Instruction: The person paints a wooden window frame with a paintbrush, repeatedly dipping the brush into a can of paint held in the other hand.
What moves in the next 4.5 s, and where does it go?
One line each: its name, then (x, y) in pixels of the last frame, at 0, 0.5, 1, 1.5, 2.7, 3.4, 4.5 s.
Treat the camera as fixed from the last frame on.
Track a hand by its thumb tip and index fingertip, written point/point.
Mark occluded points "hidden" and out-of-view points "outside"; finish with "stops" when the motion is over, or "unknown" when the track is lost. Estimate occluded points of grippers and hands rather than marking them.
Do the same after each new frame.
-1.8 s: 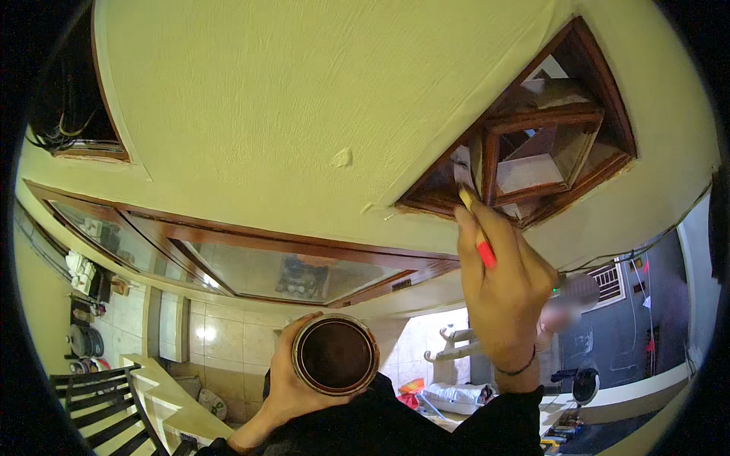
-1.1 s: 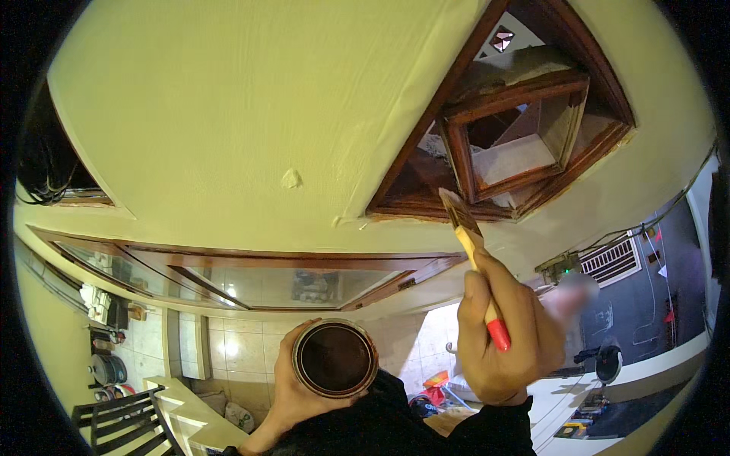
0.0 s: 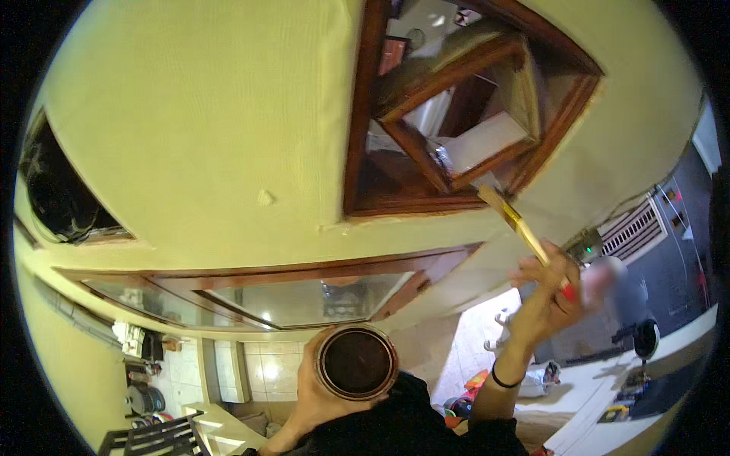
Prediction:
open can of brown paint: (357, 363) (349, 366) (347, 367) (356, 378) (409, 350) (408, 356) (388, 348)
paintbrush with red-tipped yellow handle: (526, 236) (499, 235) (492, 276) (420, 231) (607, 248) (524, 123) (495, 160)
left hand: (385, 398)/(330, 329) (381, 402)/(324, 333) (379, 404)/(322, 334) (393, 407)/(326, 350) (446, 373)/(374, 330) (437, 383)/(375, 331) (411, 383)/(360, 319)
right hand: (561, 256)/(542, 247) (539, 252)/(522, 245) (545, 303)/(514, 287) (437, 250)/(432, 224) (643, 256)/(617, 232) (525, 114)/(535, 111) (509, 154)/(510, 148)

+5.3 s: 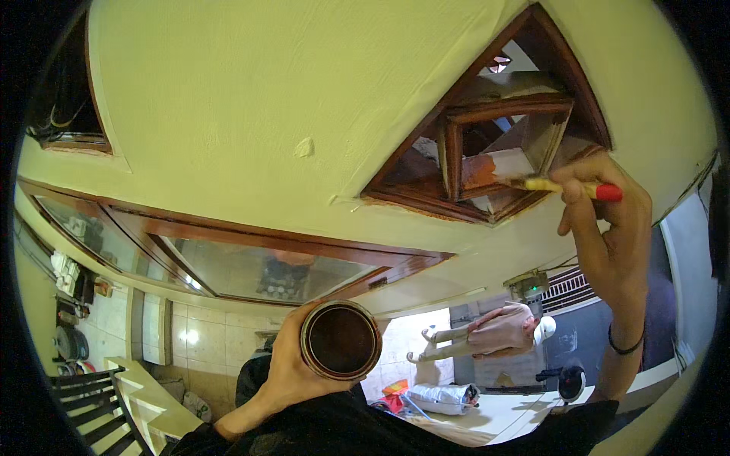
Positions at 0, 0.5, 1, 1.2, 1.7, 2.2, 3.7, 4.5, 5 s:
paintbrush with red-tipped yellow handle: (553, 187) (531, 180) (559, 172) (547, 180) (549, 167) (522, 233) (533, 243) (540, 190) (520, 202)
right hand: (555, 188)/(553, 184) (547, 182)/(547, 179) (564, 177)/(566, 172) (554, 185)/(556, 178) (548, 181)/(556, 164) (515, 260)/(527, 226) (542, 274)/(548, 259) (536, 213)/(546, 193) (526, 222)/(534, 197)

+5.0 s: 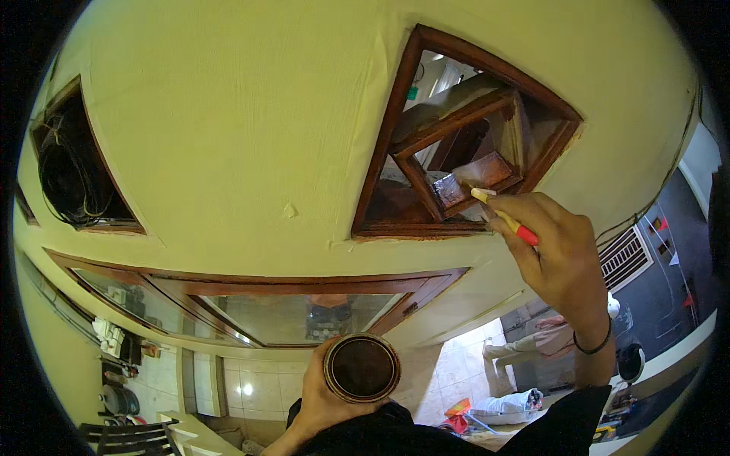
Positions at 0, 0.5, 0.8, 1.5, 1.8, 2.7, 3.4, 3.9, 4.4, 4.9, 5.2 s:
open can of brown paint: (362, 368) (365, 368) (366, 368) (363, 365) (360, 364) (357, 361) (376, 373) (388, 381) (396, 378) (390, 384) (388, 384)
paintbrush with red-tipped yellow handle: (493, 205) (523, 174) (511, 167) (537, 183) (491, 178) (481, 173) (500, 194) (510, 220) (536, 222) (511, 229) (517, 242)
left hand: (387, 401)/(341, 338) (387, 405)/(344, 338) (389, 403)/(346, 339) (387, 401)/(343, 336) (384, 401)/(341, 336) (386, 396)/(337, 329) (414, 399)/(347, 348) (426, 401)/(357, 358) (431, 402)/(369, 357) (427, 404)/(362, 364) (428, 403)/(360, 365)
right hand: (504, 222)/(504, 197) (525, 162)/(528, 165) (517, 149)/(521, 155) (540, 180)/(540, 178) (499, 173)/(499, 173) (493, 164)/(482, 167) (513, 183)/(492, 183) (514, 218)/(507, 211) (539, 213)/(530, 205) (534, 234)/(525, 222) (508, 274)/(523, 257)

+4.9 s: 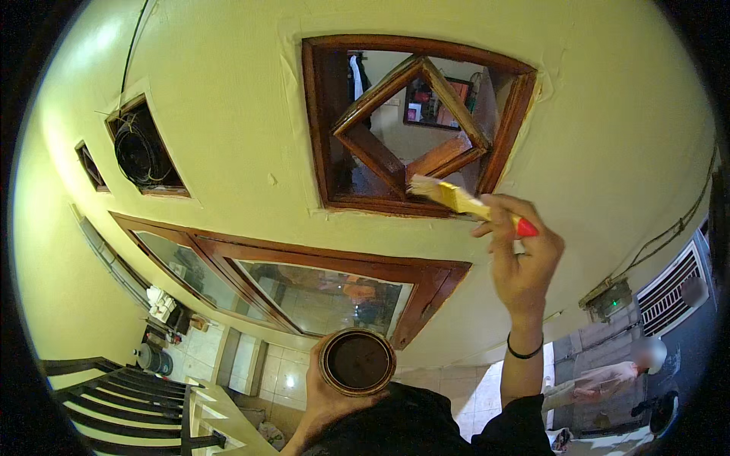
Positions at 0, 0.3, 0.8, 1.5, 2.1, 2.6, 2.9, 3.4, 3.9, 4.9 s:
open can of brown paint: (357, 361) (353, 361) (359, 362) (369, 355) (353, 341) (369, 334) (373, 339) (368, 339) (372, 330) (356, 334)
paintbrush with red-tipped yellow handle: (470, 205) (482, 222) (504, 240) (524, 328) (495, 326) (409, 337) (369, 323) (413, 334) (479, 301) (502, 182)
left hand: (388, 395)/(338, 335) (388, 394)/(334, 334) (390, 395)/(339, 335) (388, 393)/(353, 323) (368, 381)/(340, 313) (388, 378)/(349, 290) (392, 389)/(349, 295) (385, 386)/(345, 295) (388, 375)/(351, 290) (372, 378)/(340, 298)
right hand: (498, 211)/(491, 199) (474, 259)/(486, 238) (521, 255)/(517, 239) (571, 354)/(554, 338) (541, 358)/(522, 343) (481, 305)/(460, 310) (384, 277)/(397, 305) (467, 295)/(450, 316) (539, 269)/(512, 278) (510, 221)/(525, 204)

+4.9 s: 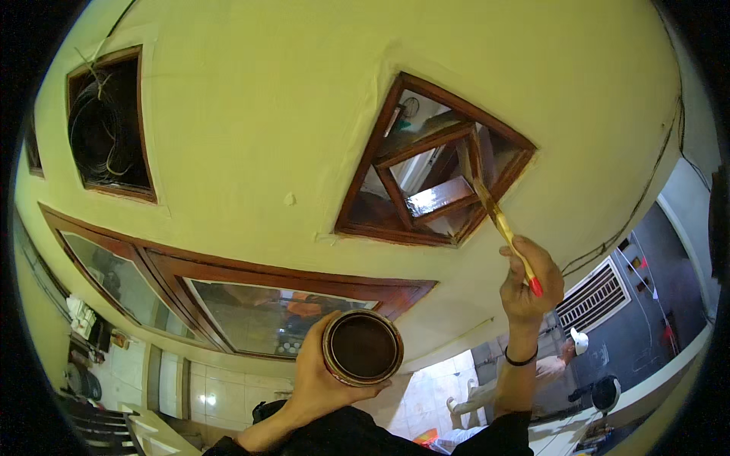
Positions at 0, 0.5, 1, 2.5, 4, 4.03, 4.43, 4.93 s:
open can of brown paint: (363, 348) (365, 356) (359, 356) (375, 349) (382, 348) (383, 348) (382, 344) (392, 337)
paintbrush with red-tipped yellow handle: (500, 221) (505, 215) (511, 170) (506, 224) (514, 171) (516, 174) (529, 178) (519, 167)
left hand: (386, 384)/(340, 316) (388, 391)/(341, 322) (387, 394)/(344, 324) (402, 387)/(361, 320) (423, 383)/(369, 316) (423, 383)/(369, 315) (418, 383)/(372, 312) (423, 373)/(378, 307)
right hand: (503, 248)/(515, 237) (510, 238)/(517, 227) (519, 190)/(526, 179) (501, 245)/(513, 235) (528, 179)/(518, 173) (525, 177)/(513, 173) (542, 174)/(521, 170) (526, 163)/(517, 174)

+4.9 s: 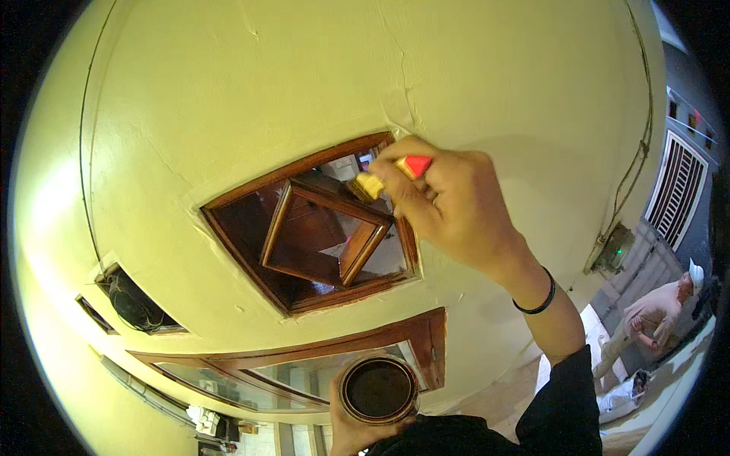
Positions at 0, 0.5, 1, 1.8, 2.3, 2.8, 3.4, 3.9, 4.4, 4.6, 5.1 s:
open can of brown paint: (379, 390) (385, 390) (389, 386) (377, 388) (377, 383) (370, 387) (358, 390) (356, 390) (355, 389) (355, 388) (363, 391)
paintbrush with red-tipped yellow handle: (382, 178) (415, 167) (385, 166) (357, 191) (411, 185) (381, 164) (373, 186) (369, 184) (379, 187) (363, 188) (401, 214)
left hand: (421, 419)/(363, 364) (423, 417)/(362, 363) (430, 410)/(374, 360) (421, 411)/(352, 362) (417, 411)/(349, 356) (408, 417)/(343, 361) (404, 413)/(346, 359) (393, 420)/(332, 364) (394, 420)/(334, 362) (395, 418)/(331, 362) (402, 418)/(338, 365)
right hand: (378, 170)/(396, 182) (412, 153)/(420, 165) (390, 165)/(383, 158) (367, 192)/(359, 178) (451, 164)/(437, 154) (385, 170)/(384, 156) (390, 202)/(378, 180) (388, 199)/(381, 177) (410, 206)/(397, 184) (381, 206)/(364, 184) (424, 224)/(415, 205)

